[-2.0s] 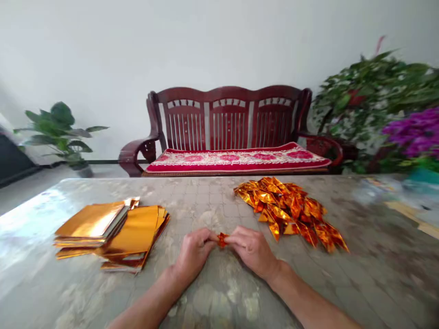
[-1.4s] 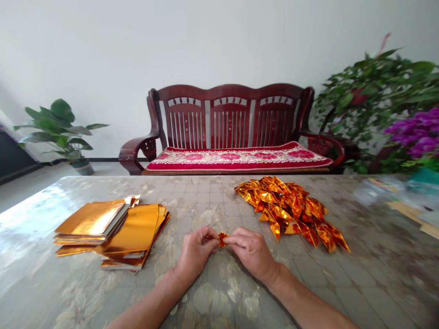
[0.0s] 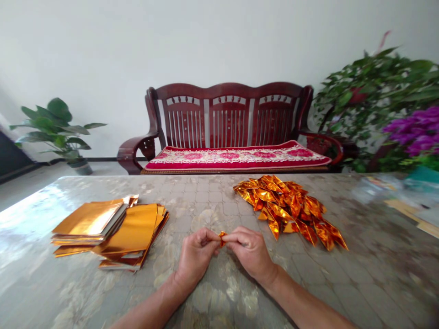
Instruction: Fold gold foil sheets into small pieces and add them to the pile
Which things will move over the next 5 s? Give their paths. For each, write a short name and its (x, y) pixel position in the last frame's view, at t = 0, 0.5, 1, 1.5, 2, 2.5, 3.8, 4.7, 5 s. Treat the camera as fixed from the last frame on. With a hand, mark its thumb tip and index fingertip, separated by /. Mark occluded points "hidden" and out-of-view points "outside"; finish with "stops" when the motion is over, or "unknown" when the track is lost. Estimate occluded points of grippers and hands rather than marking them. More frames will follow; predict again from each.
left hand: (219, 241)/(219, 244) (220, 239)/(220, 243) (212, 237)/(217, 238) (210, 237)/(217, 237) (209, 234)/(214, 235) (214, 229)/(215, 239) (218, 228)/(213, 230) (216, 226)/(212, 222) (213, 227)/(208, 217)
right hand: (228, 240)/(221, 241) (226, 239)/(220, 240) (231, 235)/(223, 236) (230, 233)/(224, 235) (230, 235)/(223, 237) (227, 234)/(223, 240) (226, 236)/(218, 233) (230, 232)/(221, 231) (236, 238)/(219, 229)

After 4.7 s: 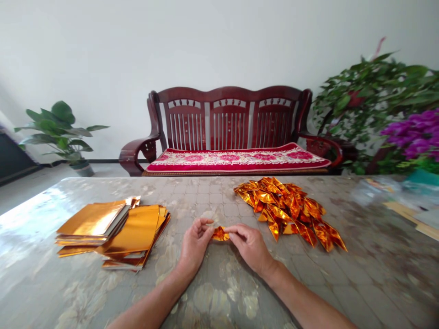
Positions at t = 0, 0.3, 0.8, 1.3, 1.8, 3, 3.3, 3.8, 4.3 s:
left hand: (217, 227)/(213, 223) (214, 228)/(209, 218) (214, 227)/(207, 219) (216, 227)/(208, 219) (208, 219)/(209, 216) (216, 237)/(216, 230) (215, 239)/(215, 225) (217, 231)/(215, 227) (216, 238)/(216, 235)
right hand: (231, 233)/(222, 232) (236, 239)/(220, 230) (234, 238)/(220, 232) (232, 234)/(224, 235) (233, 233)/(222, 224) (235, 233)/(223, 225) (236, 234)/(224, 225) (235, 232)/(225, 223) (235, 230)/(227, 223)

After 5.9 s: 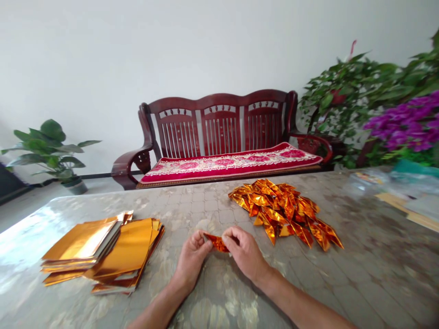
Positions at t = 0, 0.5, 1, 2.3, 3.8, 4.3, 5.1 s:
small folded gold foil piece: (217, 243) (215, 239) (213, 239) (213, 235) (218, 238) (219, 240) (219, 243)
left hand: (217, 240)/(212, 241) (212, 237)/(208, 237) (211, 236)/(209, 237) (210, 232)/(206, 234) (208, 242)/(215, 242) (209, 243)/(215, 246) (213, 246)/(218, 249)
right hand: (225, 236)/(224, 244) (227, 237)/(224, 238) (225, 246)/(216, 245) (225, 241)/(221, 243) (229, 238)/(221, 239) (228, 239)/(221, 240) (226, 243)/(220, 245)

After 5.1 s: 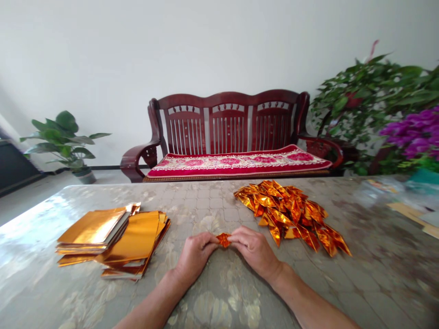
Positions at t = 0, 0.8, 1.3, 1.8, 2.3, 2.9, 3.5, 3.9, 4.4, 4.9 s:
small folded gold foil piece: (224, 240) (223, 243) (223, 243) (223, 244) (222, 248) (223, 252) (223, 247) (223, 241) stops
left hand: (218, 242)/(223, 246) (217, 246)/(218, 249) (216, 246)/(220, 249) (218, 246)/(219, 249) (220, 253)/(218, 256) (225, 257)/(221, 259) (226, 253)/(220, 255) (210, 242)/(215, 245) (212, 243)/(218, 248) (208, 242)/(215, 245)
right hand: (231, 241)/(225, 242) (229, 243)/(222, 244) (228, 244)/(222, 245) (228, 244)/(223, 246) (225, 249)/(223, 249) (222, 257)/(223, 256) (220, 255)/(223, 253) (231, 243)/(226, 245) (233, 241)/(229, 245) (233, 241)/(225, 243)

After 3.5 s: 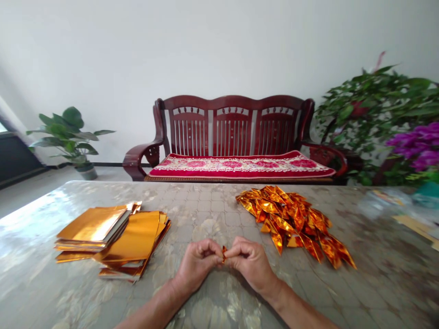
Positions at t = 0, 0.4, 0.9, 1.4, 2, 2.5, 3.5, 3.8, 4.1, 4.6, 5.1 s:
small folded gold foil piece: (224, 253) (224, 247) (224, 246) (222, 245) (223, 244) (223, 243) (224, 236) (231, 226) (263, 209) (305, 193) (317, 201)
left hand: (227, 260)/(221, 261) (210, 247)/(215, 250) (213, 248)/(218, 253) (208, 247)/(216, 250) (209, 247)/(218, 246) (212, 245)/(220, 244) (209, 240)/(213, 235) (206, 240)/(207, 229) (207, 241)/(209, 232) (208, 241)/(213, 237) (212, 242)/(214, 244)
right hand: (221, 261)/(224, 259) (232, 249)/(227, 251) (234, 247)/(230, 251) (234, 246)/(226, 249) (236, 245)/(226, 246) (236, 248)/(224, 244) (240, 239)/(233, 239) (247, 231)/(242, 234) (263, 213)/(261, 215) (321, 202)/(314, 199) (332, 209)/(325, 206)

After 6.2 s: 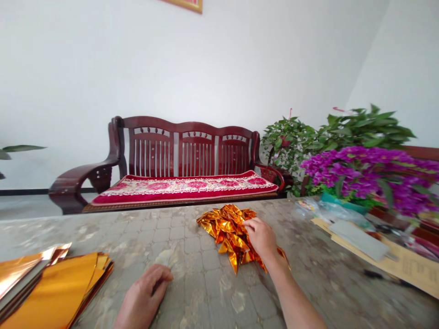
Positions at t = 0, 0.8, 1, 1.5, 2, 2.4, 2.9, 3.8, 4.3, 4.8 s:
flat gold foil sheet: (55, 292) (55, 292) (55, 292) (55, 292) (55, 292) (55, 292) (55, 292) (64, 291) (77, 288) (143, 298)
left hand: (166, 279)/(170, 285) (166, 280)/(170, 285) (165, 280)/(170, 285) (165, 281)/(169, 287) (165, 277)/(171, 279) (165, 277)/(172, 279) (131, 267)/(141, 260) (77, 277)/(75, 278) (109, 272)/(112, 277) (144, 300)/(156, 296)
right hand: (249, 226)/(242, 225) (253, 226)/(248, 229) (253, 228)/(248, 232) (250, 227)/(247, 231) (203, 253)/(199, 259) (189, 268)/(188, 276) (190, 267)/(188, 275) (191, 267)/(188, 275) (191, 267)/(188, 275) (189, 268)/(188, 250)

